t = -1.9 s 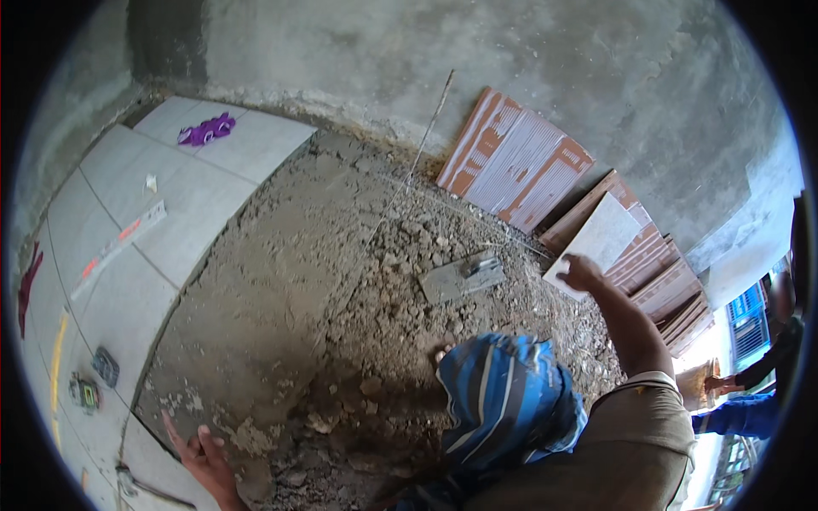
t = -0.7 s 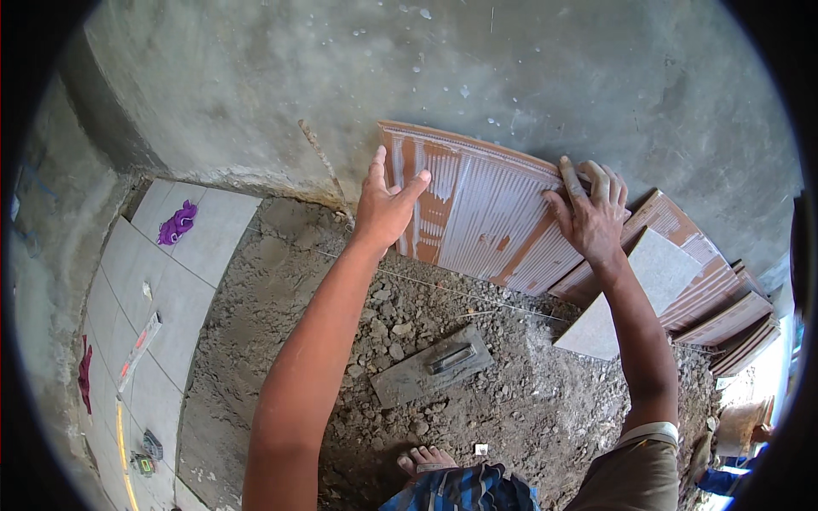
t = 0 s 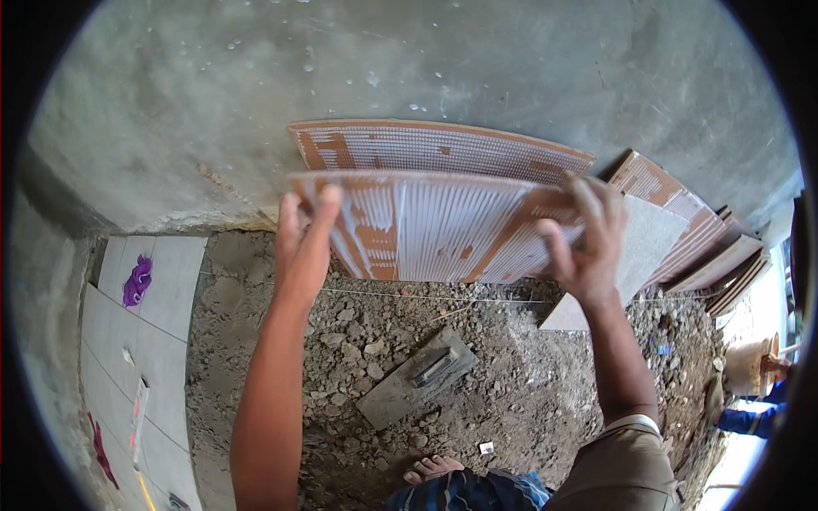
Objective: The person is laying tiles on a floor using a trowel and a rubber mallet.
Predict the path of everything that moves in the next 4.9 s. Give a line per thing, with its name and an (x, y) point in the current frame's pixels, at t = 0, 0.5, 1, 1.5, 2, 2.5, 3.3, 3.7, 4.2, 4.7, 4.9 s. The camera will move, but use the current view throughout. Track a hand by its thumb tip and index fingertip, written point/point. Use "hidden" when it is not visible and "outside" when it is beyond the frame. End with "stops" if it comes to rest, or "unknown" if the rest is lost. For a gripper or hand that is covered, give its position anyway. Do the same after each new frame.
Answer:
large grey square floor tile: (441, 227) (457, 304) (379, 450) outside outside stops
left hand: (350, 199)/(324, 193) (310, 279)/(312, 280) outside/(214, 478) outside outside outside outside outside outside outside outside
right hand: (547, 222)/(581, 170) (607, 262)/(541, 301) (565, 353)/(509, 367) (228, 466)/(237, 451) (242, 478)/(249, 470) (234, 475)/(242, 468) (229, 473)/(235, 462) (214, 487)/(214, 472) outside outside outside

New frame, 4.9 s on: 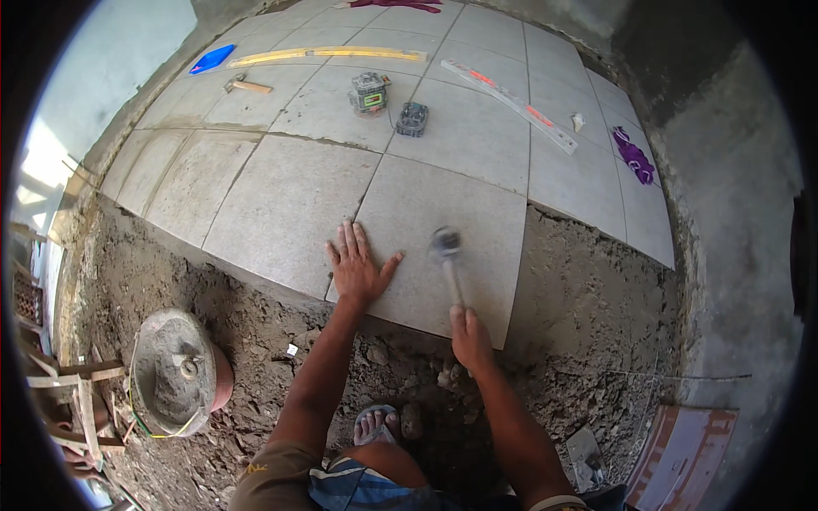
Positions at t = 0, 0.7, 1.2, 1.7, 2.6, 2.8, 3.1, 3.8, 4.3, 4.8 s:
rubber mallet with wooden handle: (451, 271) (462, 238) (452, 196) (456, 202) (427, 225) (440, 215) (431, 234) (424, 222) (404, 219) (406, 216)
right hand: (456, 310)/(461, 317) (464, 277)/(464, 283) (460, 253)/(459, 260) (467, 257)/(465, 263) (455, 267)/(460, 271) (461, 261)/(458, 266) (457, 276)/(461, 282) (444, 269)/(449, 276) (426, 261)/(435, 271) (428, 269)/(435, 276)

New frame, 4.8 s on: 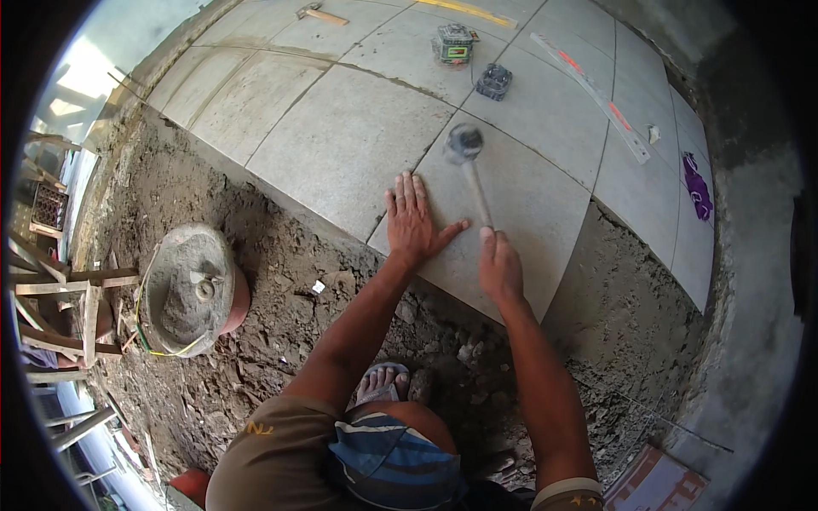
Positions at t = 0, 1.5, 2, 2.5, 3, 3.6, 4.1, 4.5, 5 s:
rubber mallet with wooden handle: (473, 176) (489, 182) (496, 197) (502, 199) (486, 189) (487, 193) (496, 188) (488, 211) (557, 201)
right hand: (481, 237)/(485, 246) (494, 250)/(495, 258) (498, 256)/(497, 261) (503, 256)/(499, 262) (494, 246)/(494, 253) (494, 252)/(497, 258) (505, 251)/(508, 257) (512, 259)/(511, 260) (537, 265)/(531, 271)

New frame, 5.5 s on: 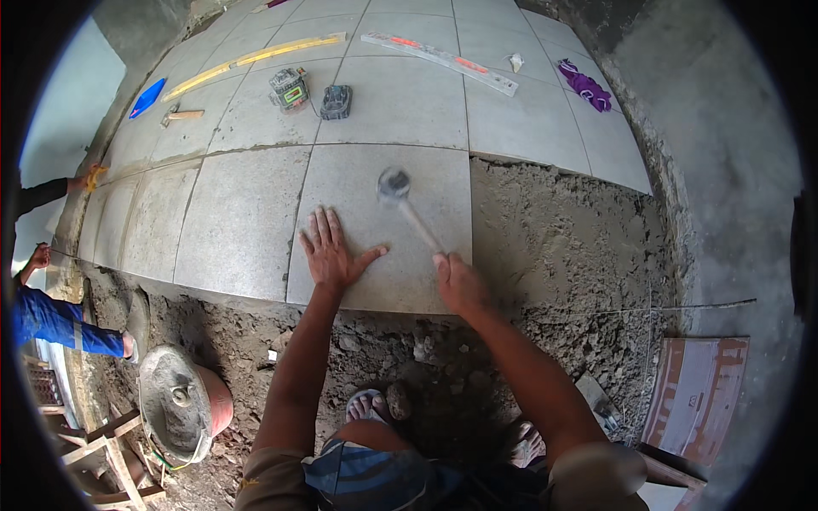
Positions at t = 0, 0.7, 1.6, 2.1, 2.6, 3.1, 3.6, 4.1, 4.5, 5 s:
rubber mallet with wooden handle: (409, 212) (460, 185) (408, 227) (395, 224) (390, 233) (468, 282) (451, 283) (452, 282) (468, 278) (446, 232)
left hand: (383, 252)/(327, 210) (424, 267)/(399, 214) unknown
right hand: (440, 260)/(450, 266) (476, 244)/(478, 248) (426, 276)/(433, 280) (419, 274)/(424, 279) (419, 279)/(427, 285) (488, 325)/(489, 329) (488, 321)/(493, 323) (486, 322)/(491, 317) (487, 321)/(491, 315) (468, 281)/(472, 286)

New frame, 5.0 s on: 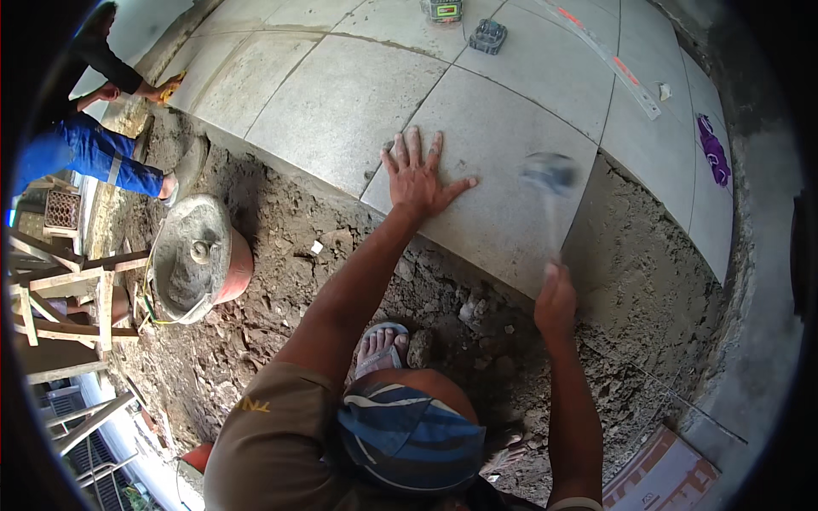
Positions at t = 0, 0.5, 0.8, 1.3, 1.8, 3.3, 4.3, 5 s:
rubber mallet with wooden handle: (551, 208) (524, 205) (551, 200) (582, 200) (579, 206) (491, 139) (500, 119) (501, 101)
right hand: (550, 266)/(548, 273) (545, 260)/(545, 267) (553, 265)/(555, 273) (572, 263)/(574, 266) (570, 268)/(571, 273) (512, 194)/(516, 200) (513, 171)/(520, 181) (508, 155)/(516, 169)

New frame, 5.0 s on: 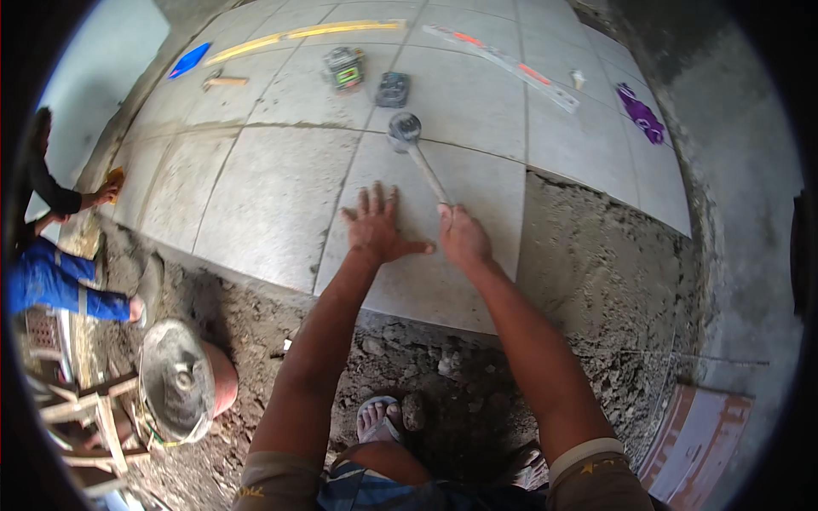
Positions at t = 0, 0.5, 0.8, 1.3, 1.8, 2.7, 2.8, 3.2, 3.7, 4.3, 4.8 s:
rubber mallet with wooden handle: (418, 156) (421, 156) (433, 152) (434, 175) (490, 215) (456, 233) (457, 234) (455, 192) (434, 190) stops
flat rectangular steel trowel: hidden hidden hidden hidden hidden (594, 437) (594, 437) (594, 437) (594, 437) (600, 447) (617, 428)
right hand: (439, 208)/(451, 216) (444, 205)/(455, 214) (452, 220)/(459, 226) (461, 223)/(469, 230) (511, 277)/(506, 283) (484, 292)/(491, 300) (484, 291)/(492, 301) (478, 244)/(491, 251) (497, 261)/(512, 241) (591, 470)/(619, 459) (612, 458)/(621, 457)

